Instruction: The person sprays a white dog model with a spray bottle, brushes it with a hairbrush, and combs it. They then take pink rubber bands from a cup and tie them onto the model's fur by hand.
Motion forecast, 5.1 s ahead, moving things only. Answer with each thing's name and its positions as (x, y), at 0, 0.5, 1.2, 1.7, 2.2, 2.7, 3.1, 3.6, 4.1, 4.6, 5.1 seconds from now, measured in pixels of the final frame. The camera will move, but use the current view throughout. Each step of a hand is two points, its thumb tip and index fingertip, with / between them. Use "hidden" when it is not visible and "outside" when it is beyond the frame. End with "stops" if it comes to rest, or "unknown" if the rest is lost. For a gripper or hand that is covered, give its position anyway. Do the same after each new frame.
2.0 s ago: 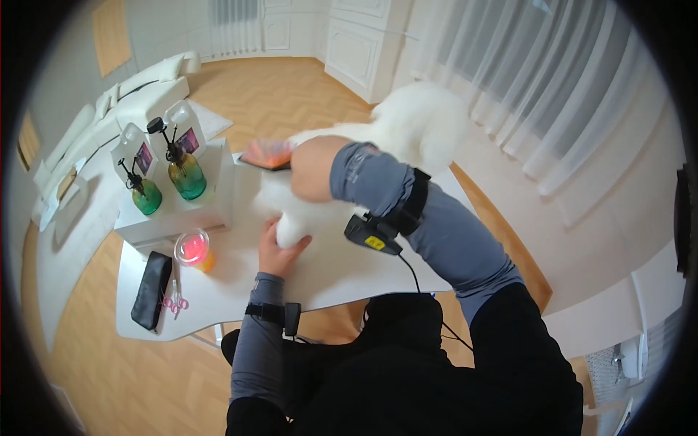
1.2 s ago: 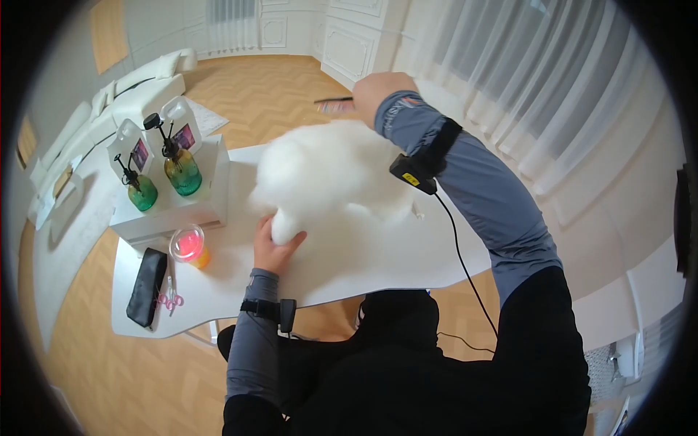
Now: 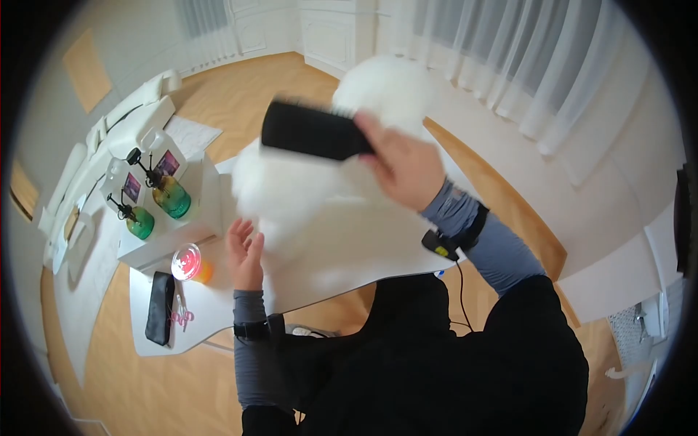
white fluffy dog model: (322, 169) (336, 159) (343, 150) (334, 154) (354, 149) (327, 149) (305, 160) (273, 167) (267, 162) (272, 165) (257, 169)
black paddle hairbrush with colorful bristles: (327, 134) (374, 101) (375, 179) (389, 197) (443, 43) (398, 46) (358, 51) (275, 52) (299, 93) stops
left hand: (259, 235)/(242, 219) (270, 234)/(256, 223) (270, 236)/(261, 227) (260, 245)/(247, 233) (215, 184)/(208, 173) (256, 190)/(255, 172) (284, 220)/(283, 193) (316, 248)/(316, 221) (365, 195)/(352, 184) (248, 201)/(221, 202) (277, 231)/(269, 223)
right hand: (364, 161)/(357, 113) (396, 133)/(404, 90) (406, 176)/(390, 158) (413, 195)/(397, 180) (456, 75)/(456, 45) (414, 83)/(409, 55) (369, 79)/(366, 69) (288, 80)/(282, 78) (327, 113)/(318, 95) (327, 122)/(320, 92) (320, 115)/(309, 88)

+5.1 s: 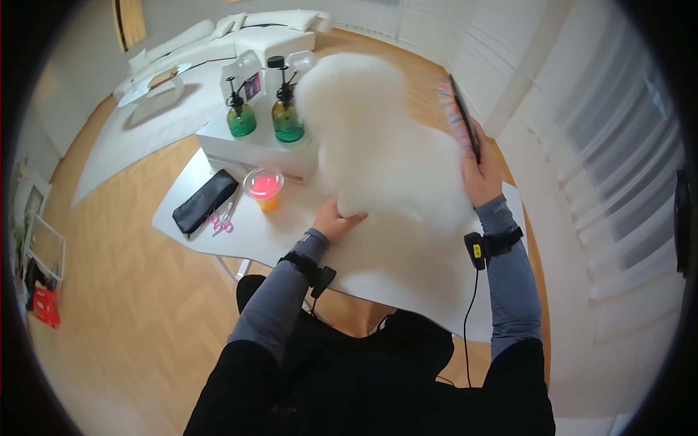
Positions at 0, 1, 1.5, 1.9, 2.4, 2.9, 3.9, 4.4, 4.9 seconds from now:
white fluffy dog model: (382, 153) (363, 156) (390, 139) (390, 142) (388, 139) (388, 146) (385, 155) (393, 158) (386, 153)
black paddle hairbrush with colorful bristles: (462, 120) (282, 103) (294, 188) (293, 181) (343, 176) (360, 190) (458, 125) (512, 156) (441, 204)
left hand: (362, 214)/(359, 202) (363, 219)/(361, 197) (365, 222)/(362, 204) (364, 226)/(358, 204) (331, 204)/(332, 198) (326, 197)/(332, 205) (335, 200)/(339, 204) stops
right hand: (469, 149)/(474, 121) (350, 114)/(320, 83) (323, 200)/(317, 175) (331, 194)/(316, 170) (382, 197)/(365, 169) (405, 207)/(390, 183) (469, 154)/(464, 132) (520, 182)/(519, 165) (479, 224)/(468, 201)

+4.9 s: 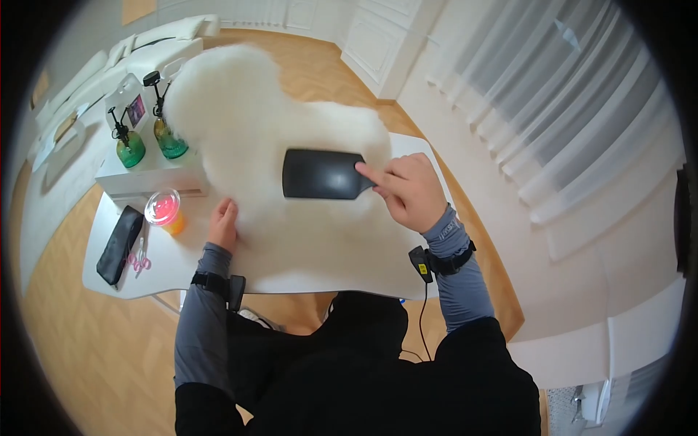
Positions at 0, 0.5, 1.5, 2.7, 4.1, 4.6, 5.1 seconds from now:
black paddle hairbrush with colorful bristles: (334, 175) (431, 178) (408, 195) stops
thin white comb: (403, 208) (403, 208) (403, 208) (323, 106) hidden (294, 59) (283, 114)
left hand: (233, 200)/(239, 208) (226, 215)/(224, 203) (215, 229)/(215, 210) (254, 214)/(242, 217) (261, 217)/(255, 207) stops
right hand: (384, 185)/(363, 164) (438, 201)/(440, 184) (428, 210)/(428, 207) (330, 128)/(335, 109) (381, 137)/(381, 131) (310, 78)/(310, 58) (299, 111)/(287, 103)

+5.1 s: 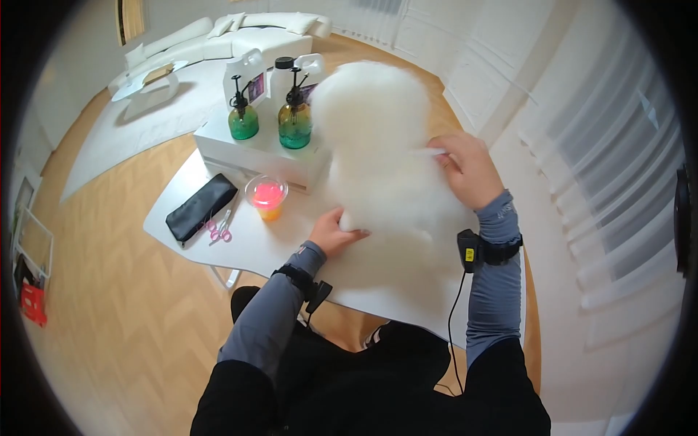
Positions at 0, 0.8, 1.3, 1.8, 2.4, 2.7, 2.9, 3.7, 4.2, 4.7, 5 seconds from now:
white fluffy dog model: (387, 163) (375, 171) (396, 115) (404, 116) (393, 117) (393, 117) (393, 117) (391, 185) (392, 178) (401, 185) (397, 183)
thin white comb: (429, 152) (348, 123) (327, 146) (323, 137) (322, 136) (321, 124) (314, 107) (325, 155) (323, 212) (325, 237) (327, 252)
left hand: (365, 231)/(357, 219) (363, 232)/(355, 218) (331, 184)/(329, 165) (341, 195)/(344, 170) (317, 145)/(336, 146) (315, 133)/(334, 138) (310, 118)/(323, 126) (327, 162)/(325, 160) (320, 214)/(317, 213) (342, 218)/(337, 208) (335, 254)/(332, 244)
right hand: (442, 153)/(434, 142) (363, 141)/(354, 126) (336, 149)/(343, 146) (331, 141)/(335, 136) (329, 158)/(329, 146) (337, 158)/(330, 134) (410, 128)/(423, 100) (432, 152)/(440, 167) (434, 155)/(440, 166) (480, 196)/(494, 177) (471, 218)/(489, 194)

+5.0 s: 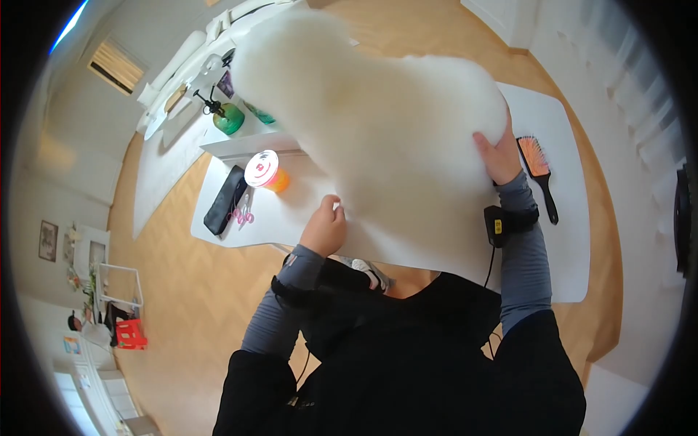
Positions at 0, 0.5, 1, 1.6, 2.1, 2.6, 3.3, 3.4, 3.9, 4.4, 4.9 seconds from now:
white fluffy dog model: (376, 114) (376, 117) (372, 115) (376, 108) (376, 100) (380, 110) (386, 114) (386, 111) (380, 101) stops
thin white comb: (337, 205) (308, 162) (365, 190) hidden hidden (383, 198) hidden hidden hidden hidden (345, 85)
left hand: (338, 207)/(336, 197) (295, 170)/(297, 154) (350, 188)/(353, 178) (359, 184)/(355, 179) (383, 164)/(378, 158) (376, 198)/(369, 197) (458, 206)/(451, 204) (459, 219)/(452, 217) (400, 156)/(392, 156) (450, 216)/(444, 212) (347, 103)/(343, 88)
right hand: (470, 130)/(492, 93) (492, 131)/(488, 110) (493, 127)/(485, 112) (508, 86)/(501, 64) (463, 111)/(465, 76) (462, 114)/(463, 78) (460, 115)/(459, 77) (460, 115)/(459, 77) (461, 116)/(459, 76) (460, 114)/(460, 76) (464, 115)/(465, 71)

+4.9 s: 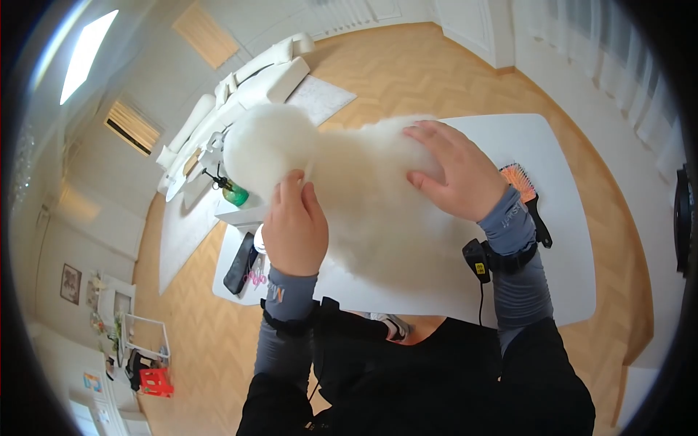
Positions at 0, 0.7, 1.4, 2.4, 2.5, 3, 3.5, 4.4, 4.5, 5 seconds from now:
white fluffy dog model: (349, 180) (365, 180) (354, 177) (354, 177) (354, 177) (346, 180) (363, 170) (388, 170) (388, 172) (394, 165)
thin white comb: (308, 172) (368, 152) (434, 135) (461, 108) (452, 111) (434, 118) (444, 116) (459, 151) (460, 154) hidden
left hand: (312, 187)/(307, 175) (344, 118)/(339, 115) (425, 143)/(419, 137) (423, 243)/(418, 218) (429, 264)/(421, 242) (438, 220)/(437, 207) (414, 245)/(421, 231) (339, 219)/(343, 202) (339, 215)/(343, 197) (335, 206)/(337, 187)
right hand: (417, 175)/(411, 133) (440, 186)/(437, 124) (449, 162)/(453, 151) (461, 120)/(460, 128) (454, 122)/(452, 127) (439, 132)/(439, 135) (446, 128)/(442, 137) (445, 179)/(457, 154) (447, 180)/(459, 157) (453, 186)/(467, 168)

